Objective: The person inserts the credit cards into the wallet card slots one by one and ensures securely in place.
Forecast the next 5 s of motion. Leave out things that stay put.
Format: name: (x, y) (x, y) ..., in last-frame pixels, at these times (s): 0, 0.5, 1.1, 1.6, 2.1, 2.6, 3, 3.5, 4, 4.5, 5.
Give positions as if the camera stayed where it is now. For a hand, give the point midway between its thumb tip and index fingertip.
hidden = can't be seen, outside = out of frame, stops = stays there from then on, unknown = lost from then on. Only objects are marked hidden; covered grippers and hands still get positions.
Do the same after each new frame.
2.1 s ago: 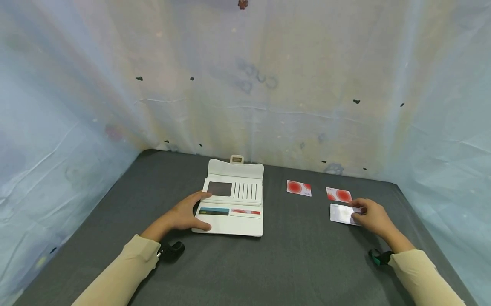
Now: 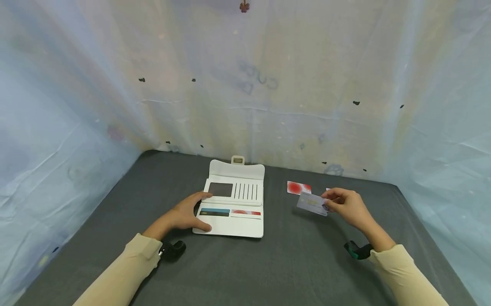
lavender credit card: (313, 204) (305, 202) (285, 199) (267, 200) (254, 203) (251, 203) (250, 203) (250, 203) (249, 205) (248, 207) (247, 208)
right hand: (322, 201) (313, 200) (294, 198) (276, 198) (262, 201) (259, 202) (258, 203) (258, 204) stops

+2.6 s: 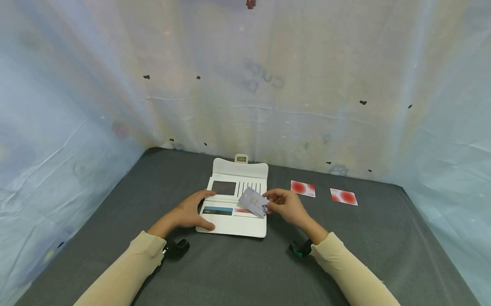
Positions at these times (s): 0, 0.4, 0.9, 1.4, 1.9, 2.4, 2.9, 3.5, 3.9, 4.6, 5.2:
lavender credit card: (254, 202) (253, 202) (253, 202) (252, 204) (251, 206) (250, 207) (249, 208) (249, 209) (249, 210) stops
right hand: (262, 202) (262, 202) (261, 204) (260, 204) (258, 205) (257, 205) (256, 204) (254, 205) (254, 206) (252, 211) (252, 211)

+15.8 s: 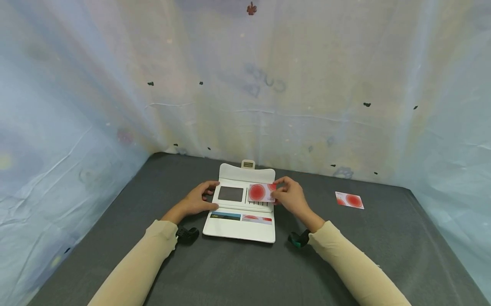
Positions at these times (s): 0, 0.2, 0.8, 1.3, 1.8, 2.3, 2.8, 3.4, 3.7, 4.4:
red and white credit card: (262, 193) (262, 192) (260, 195) (259, 197) (259, 198) (259, 196) (259, 197) (258, 196) (253, 196) hidden
right hand: (269, 190) (268, 191) (265, 195) (265, 197) (263, 197) (262, 195) (264, 199) (262, 198) (259, 198) unknown

